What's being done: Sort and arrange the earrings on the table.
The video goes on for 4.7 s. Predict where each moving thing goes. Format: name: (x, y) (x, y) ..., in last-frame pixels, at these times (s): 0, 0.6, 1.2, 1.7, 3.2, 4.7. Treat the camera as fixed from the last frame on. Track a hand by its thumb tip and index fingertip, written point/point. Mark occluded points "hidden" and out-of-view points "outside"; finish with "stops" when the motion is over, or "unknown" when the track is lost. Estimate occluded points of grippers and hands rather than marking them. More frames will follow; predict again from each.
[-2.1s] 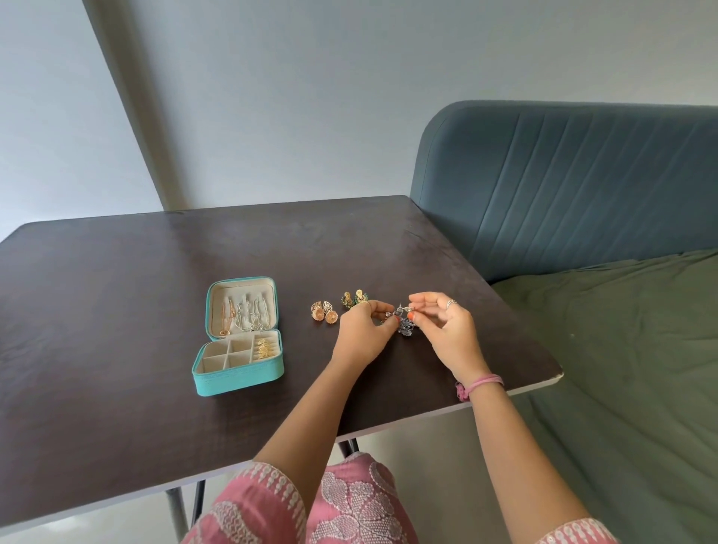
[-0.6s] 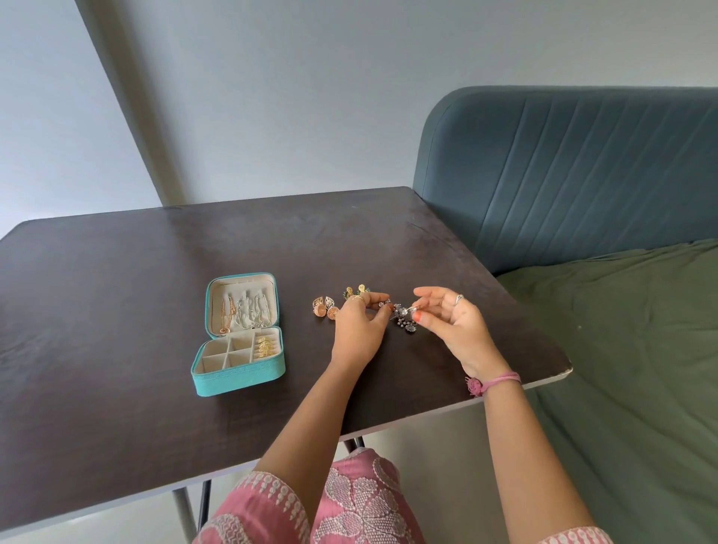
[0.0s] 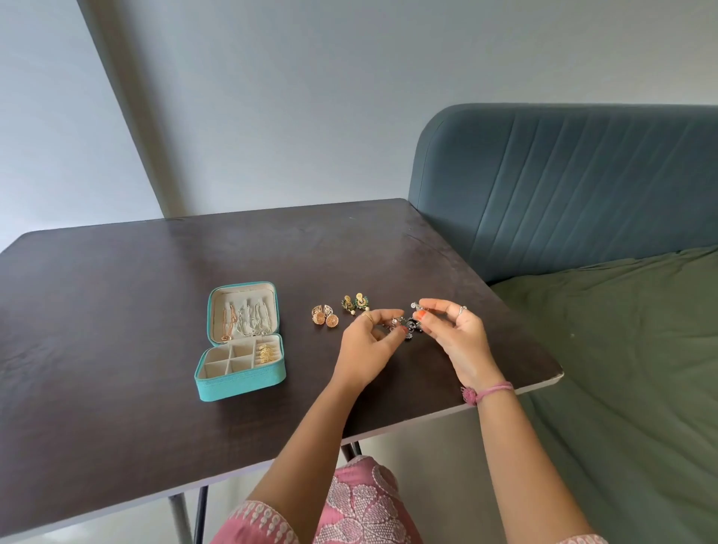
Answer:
triangular pearl earring: (395, 323) (381, 335) (365, 349) hidden (323, 350) (323, 350)
triangular pearl earring: hidden hidden (378, 345) (338, 350) stops
left hand: (403, 326)/(402, 313) (401, 329)/(406, 328) (362, 351)/(369, 331) (324, 341)/(323, 324) (419, 355)/(418, 341) (404, 326)/(401, 315)
right hand: (419, 314)/(419, 304) (407, 342)/(403, 320) (386, 335)/(377, 327) (339, 337)/(332, 338) (437, 323)/(430, 316) (437, 314)/(430, 314)

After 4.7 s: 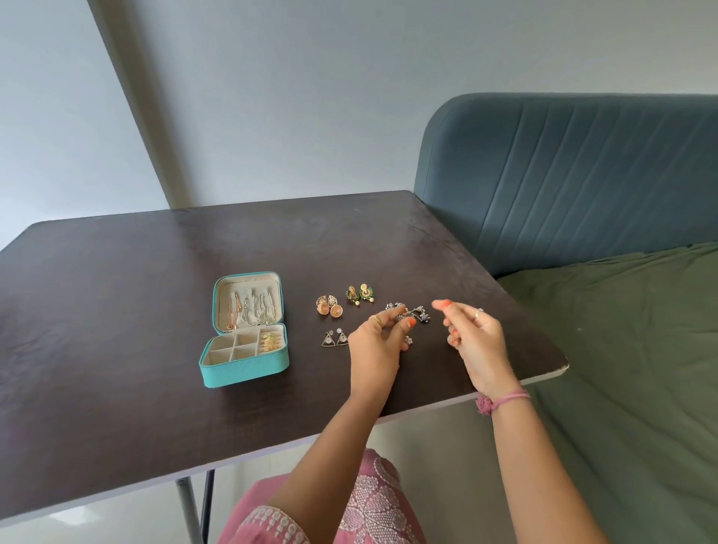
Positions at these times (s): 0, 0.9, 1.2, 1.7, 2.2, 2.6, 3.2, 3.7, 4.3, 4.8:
silver dangling earring: (395, 308) (393, 311) (398, 317) (391, 311) (398, 322) (397, 321) (396, 332) (394, 321) (405, 332) (364, 304)
silver dangling earring: hidden (402, 313) (412, 316) (412, 319) (412, 322) (411, 322) (404, 333) (405, 329) (413, 343) (387, 304)
left hand: (409, 317)/(405, 306) (388, 308)/(389, 303) (394, 315)/(394, 305) (402, 313)/(401, 314) (392, 312)/(394, 313) (392, 312)/(393, 312) (395, 314)/(402, 313) (392, 315)/(400, 306) (398, 315)/(410, 309) (363, 275)/(377, 269)
right hand: (442, 305)/(435, 305) (410, 313)/(408, 310) (419, 300)/(415, 301) (415, 312)/(409, 313) (424, 310)/(418, 301) (422, 310)/(415, 299) (406, 314)/(401, 308) (410, 318)/(408, 303) (408, 319)/(403, 304) (394, 276)/(386, 271)

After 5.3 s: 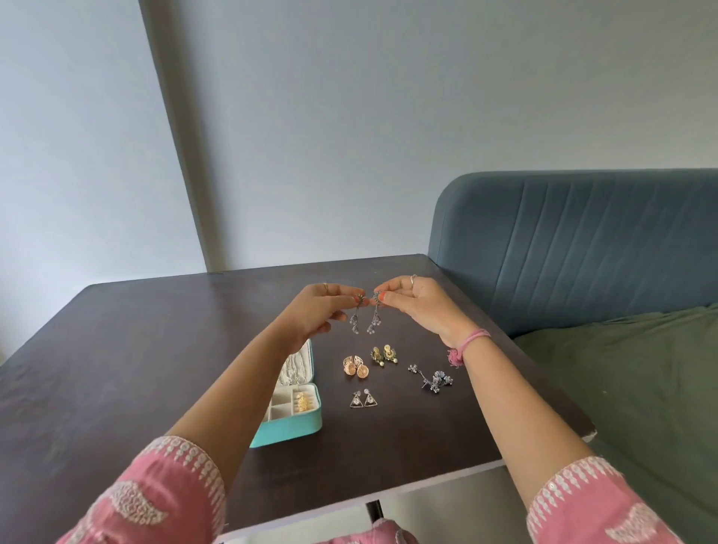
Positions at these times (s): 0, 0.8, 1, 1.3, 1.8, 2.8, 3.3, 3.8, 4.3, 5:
silver dangling earring: (355, 320) (339, 337) (341, 338) (341, 339) (336, 336) stops
silver dangling earring: (374, 317) (345, 334) stops
silver beaded drop earring: (442, 379) (442, 379) (442, 379) (442, 379) (442, 379) (439, 379) (442, 376) (458, 360) (445, 360) (436, 362)
left hand: (355, 300)/(364, 295) (339, 325)/(344, 328) (338, 322)/(342, 329) (351, 316)/(343, 311) (332, 309)/(336, 316) (429, 373)/(423, 390) (420, 371)/(426, 375) (416, 346)/(420, 348) (411, 342)/(419, 341) (412, 339)/(424, 339)
right hand: (380, 296)/(374, 294) (346, 318)/(346, 317) (346, 325)/(347, 322) (350, 328)/(349, 328) (368, 306)/(363, 307) (445, 367)/(441, 364) (447, 362)/(441, 363) (464, 345)/(457, 341) (455, 340)/(448, 339) (440, 337)/(430, 333)

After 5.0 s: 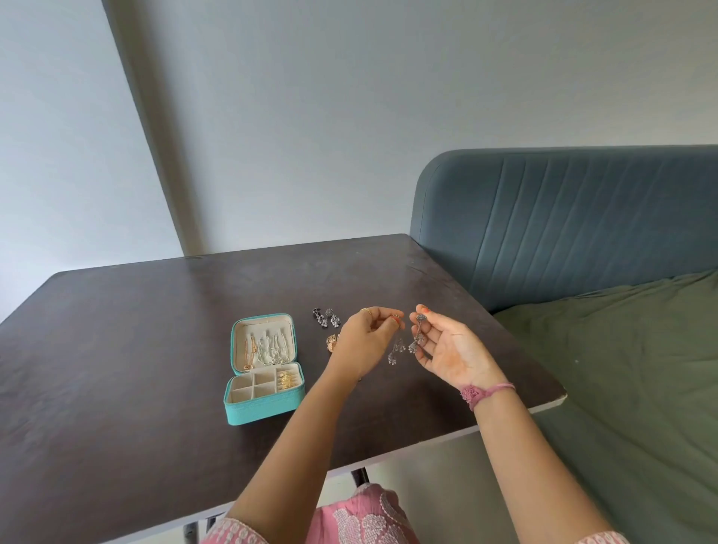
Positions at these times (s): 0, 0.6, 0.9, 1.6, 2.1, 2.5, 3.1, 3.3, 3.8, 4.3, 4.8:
silver beaded drop earring: (396, 348) (394, 350) (383, 352) (378, 352) (379, 361) stops
silver beaded drop earring: (416, 337) (408, 346) (394, 345) (388, 347) (388, 358) (387, 357) (376, 356) stops
left hand: (393, 315)/(405, 315) (401, 325)/(402, 323) (396, 321)/(396, 325) (375, 334)/(377, 333) (369, 349)/(368, 356) (359, 340)/(365, 342) (321, 341)/(329, 339) (336, 339)/(334, 346) (336, 362)/(332, 363) (343, 357)/(332, 362) (335, 364)/(332, 366)
right hand: (421, 313)/(411, 309) (407, 319)/(397, 319) (403, 320)/(395, 311) (393, 330)/(387, 324) (390, 346)/(385, 343) (390, 345)/(385, 342) (380, 354)/(373, 349) (358, 362)/(352, 360) (354, 363)/(347, 366) (365, 358)/(358, 358) (369, 353)/(365, 350)

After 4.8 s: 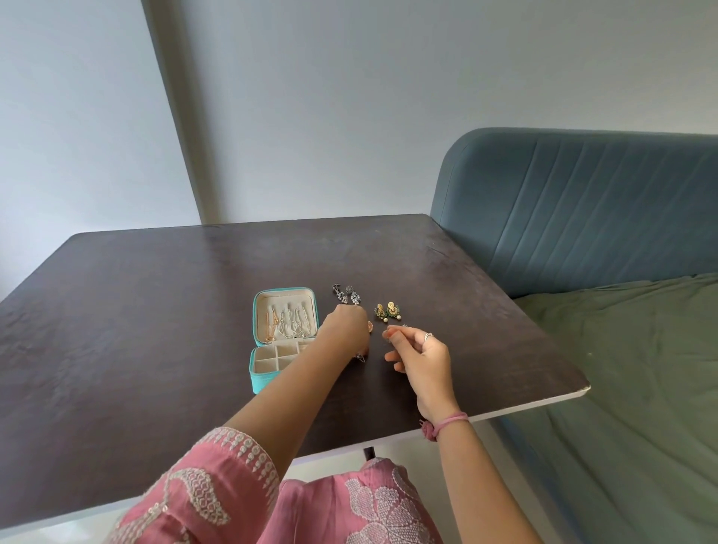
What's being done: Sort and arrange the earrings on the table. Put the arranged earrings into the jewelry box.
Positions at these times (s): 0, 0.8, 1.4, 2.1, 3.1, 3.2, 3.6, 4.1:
triangular pearl earring: (361, 358) (319, 319) (254, 348) (261, 386) (271, 405) stops
triangular pearl earring: (372, 348) (364, 350) (283, 333) (293, 363) (292, 369) (291, 370) (268, 395) (266, 401)
left hand: (356, 341)/(353, 344) (315, 305)/(320, 309) (251, 337)/(258, 334) (261, 373)/(269, 364) (264, 392)/(263, 382) (263, 379)/(254, 372) (253, 384)/(256, 378) (249, 386)/(257, 380)
right hand: (392, 333)/(388, 329) (368, 336)/(363, 329) (284, 320)/(280, 316) (295, 350)/(291, 343) (296, 356)/(293, 349) (294, 358)/(291, 351) (271, 381)/(263, 383) (269, 377)/(265, 381)

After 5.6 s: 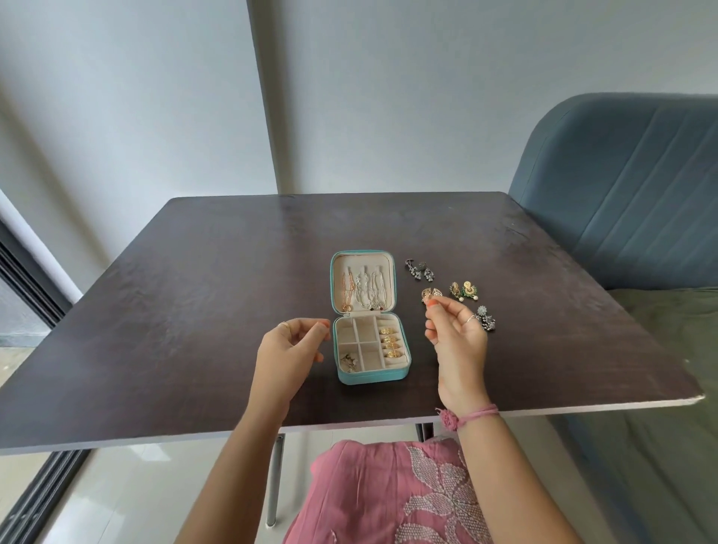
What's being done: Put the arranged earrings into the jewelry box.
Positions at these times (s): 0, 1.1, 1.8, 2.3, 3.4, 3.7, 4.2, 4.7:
rose-gold disc earring: (427, 295) (430, 298) (429, 304) (433, 297) (380, 328) (377, 349) (376, 358) (373, 357)
rose-gold disc earring: (438, 294) (444, 299) (444, 300) (455, 277) (412, 301) (408, 310) (409, 316) (408, 317)
left hand: (321, 322)/(329, 324) (423, 280)/(426, 284) (422, 288)/(426, 292) (436, 271)/(432, 280) (383, 316)/(380, 311) (379, 337)/(377, 332) (372, 345)/(374, 341) (369, 345)/(372, 342)
right hand: (431, 304)/(430, 297) (450, 285)/(445, 296) (444, 291)/(441, 302) (459, 264)/(453, 262) (417, 287)/(413, 275) (414, 297)/(409, 285) (414, 304)/(411, 293) (414, 306)/(411, 295)

